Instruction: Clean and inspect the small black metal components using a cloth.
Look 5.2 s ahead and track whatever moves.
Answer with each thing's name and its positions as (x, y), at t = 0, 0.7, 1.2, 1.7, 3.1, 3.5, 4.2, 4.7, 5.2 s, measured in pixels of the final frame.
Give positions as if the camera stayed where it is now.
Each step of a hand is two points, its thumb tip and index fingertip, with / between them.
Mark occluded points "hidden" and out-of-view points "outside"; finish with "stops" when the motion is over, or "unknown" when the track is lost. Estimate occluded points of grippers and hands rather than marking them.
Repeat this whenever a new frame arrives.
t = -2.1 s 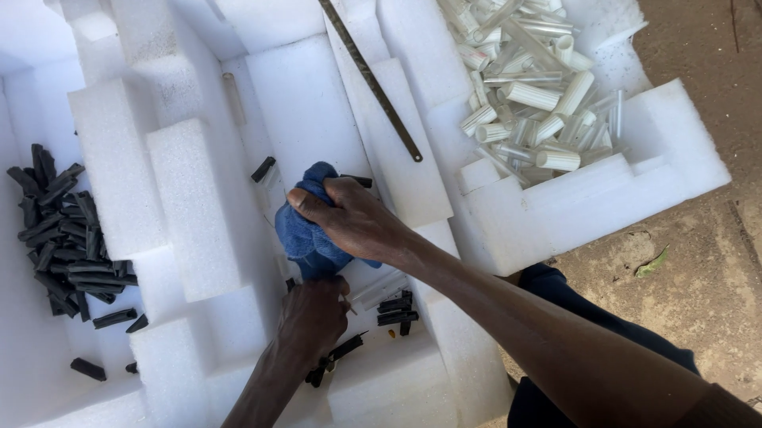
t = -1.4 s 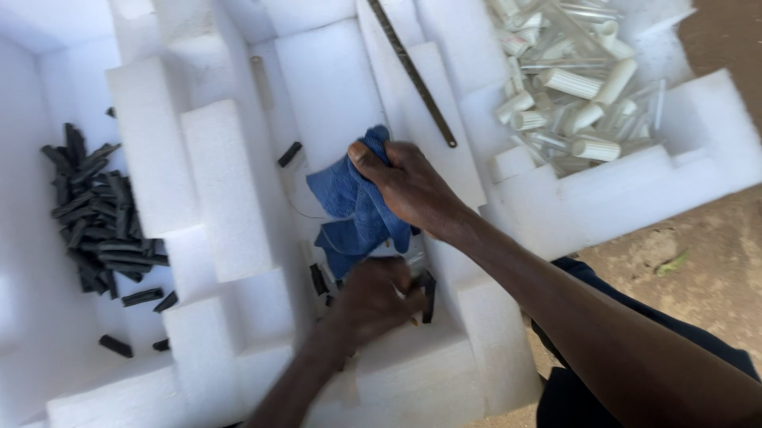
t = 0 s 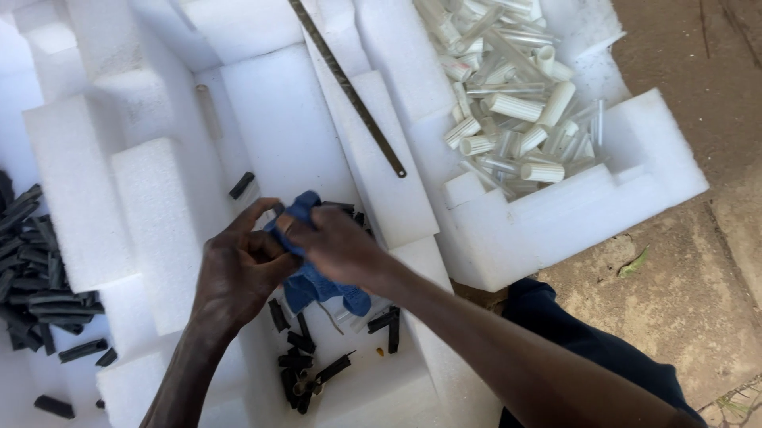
blue cloth: (317, 264) (305, 266) (316, 264) (299, 230) (319, 267) (323, 239) (301, 178) (301, 195) (292, 198)
small black metal piece: (277, 210) (270, 210) (297, 230) (295, 252) (271, 217) (50, 229) hidden hidden hidden
left hand: (300, 260)/(279, 204) (294, 259)/(262, 205) (319, 262)/(286, 203) (329, 262)/(292, 217) (308, 256)/(264, 195) (82, 199)/(90, 226) (350, 267)/(341, 247) (366, 261)/(371, 257) (375, 243)/(357, 249)
right hand: (285, 218)/(281, 241) (268, 218)/(302, 255) (288, 195)/(296, 241) (283, 228)/(302, 262) (273, 214)/(302, 260) (318, 167)/(336, 201) (320, 139)/(313, 155) (315, 162)/(319, 187) (294, 168)/(315, 203)

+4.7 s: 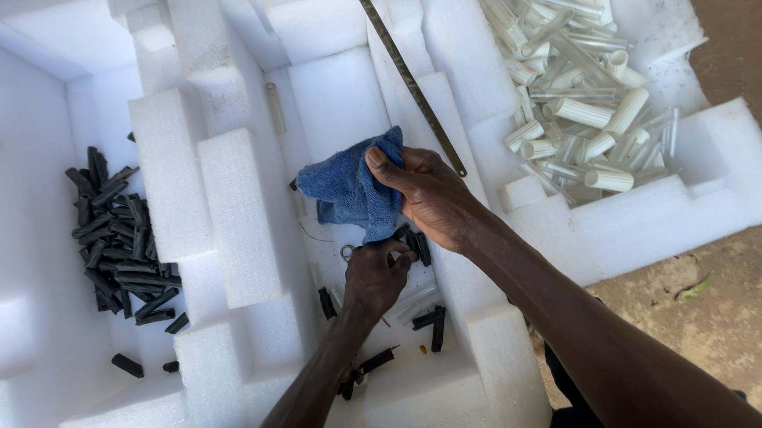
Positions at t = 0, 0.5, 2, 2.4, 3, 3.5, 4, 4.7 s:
blue cloth: (355, 187) (349, 187) (363, 207) (357, 222) (371, 259) (362, 242) (358, 227) (365, 255)
left hand: (406, 257)/(411, 254) (417, 239)/(399, 245) (372, 244)/(359, 203) (361, 243)/(340, 206) (378, 249)/(356, 205) (369, 248)/(353, 208) (369, 245)/(356, 206) (359, 245)/(348, 200)
right hand: (370, 156)/(372, 180) (354, 160)/(370, 194) (326, 206)/(352, 239) (335, 209)/(361, 249) (355, 176)/(348, 220) (334, 202)/(353, 245) (343, 206)/(364, 248) (346, 211)/(359, 243)

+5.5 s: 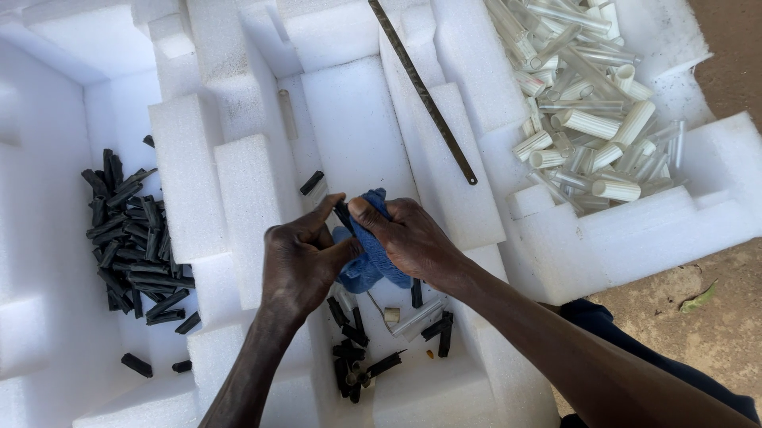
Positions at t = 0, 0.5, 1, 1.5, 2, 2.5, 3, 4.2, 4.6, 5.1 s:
blue cloth: (371, 247) (369, 242) (342, 263) (342, 264) (363, 277) (390, 260) (375, 253) (376, 274) (372, 271) (372, 269)
small black metal piece: (311, 183) (311, 183) (306, 196) (302, 209) (298, 221) (311, 226) (325, 231) hidden hidden hidden
left hand: (362, 246)/(343, 200) (66, 226)/(172, 197) (310, 190)/(306, 178) (322, 212)/(314, 214) (302, 228)/(292, 203) (335, 266)/(317, 252) (347, 257)/(320, 209) (373, 260)/(356, 216) (363, 251)/(350, 210) (374, 258)/(364, 210)
right hand: (353, 203)/(369, 250) (375, 188)/(356, 228) (307, 278)/(344, 292) (308, 283)/(344, 295) (321, 258)/(349, 278) (343, 206)/(385, 235) (339, 191)/(364, 233) (341, 211)/(357, 246) (347, 226)/(374, 257) (357, 186)/(357, 227)

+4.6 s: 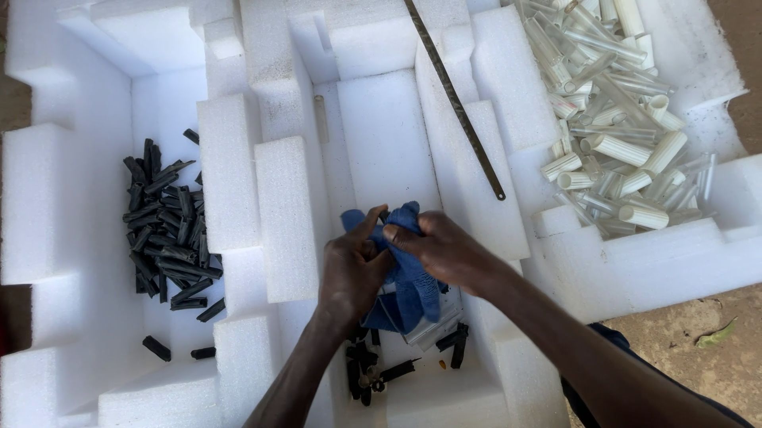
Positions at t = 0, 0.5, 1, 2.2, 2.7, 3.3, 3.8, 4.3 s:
blue cloth: (402, 271) (404, 269) (395, 265) (394, 269) (381, 270) stops
left hand: (394, 251)/(383, 211) (404, 259)/(397, 212) (383, 249)/(375, 206) (263, 184)/(256, 172) (310, 148)/(325, 104) (312, 138)/(311, 121) (324, 145)/(323, 147) (330, 155)/(330, 156)
right hand: (382, 226)/(405, 258) (396, 188)/(392, 228) (371, 229)/(382, 250) (370, 224)/(405, 250) (350, 228)/(381, 266) (345, 238)/(384, 262) (345, 233)/(380, 265) (341, 230)/(373, 263)

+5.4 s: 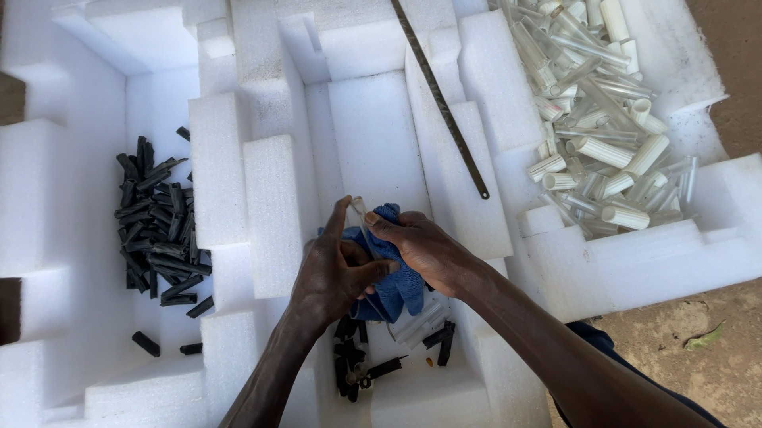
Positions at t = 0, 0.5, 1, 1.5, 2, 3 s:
blue cloth: (388, 273) (398, 257) (389, 268) (389, 290) (373, 258) (396, 218)
clear tube: (361, 212) (367, 211) (373, 211) (374, 240) (361, 282) (605, 201)
left hand: (395, 269)/(347, 205) (423, 283)/(385, 217) (405, 276)/(361, 198) (365, 228)/(377, 222) (350, 220)/(359, 244) (363, 203)/(378, 225)
right hand: (359, 224)/(383, 260) (369, 213)/(371, 241) (360, 239)/(370, 255) (349, 217)/(363, 244) (349, 251)/(362, 263) (399, 166)/(407, 200)

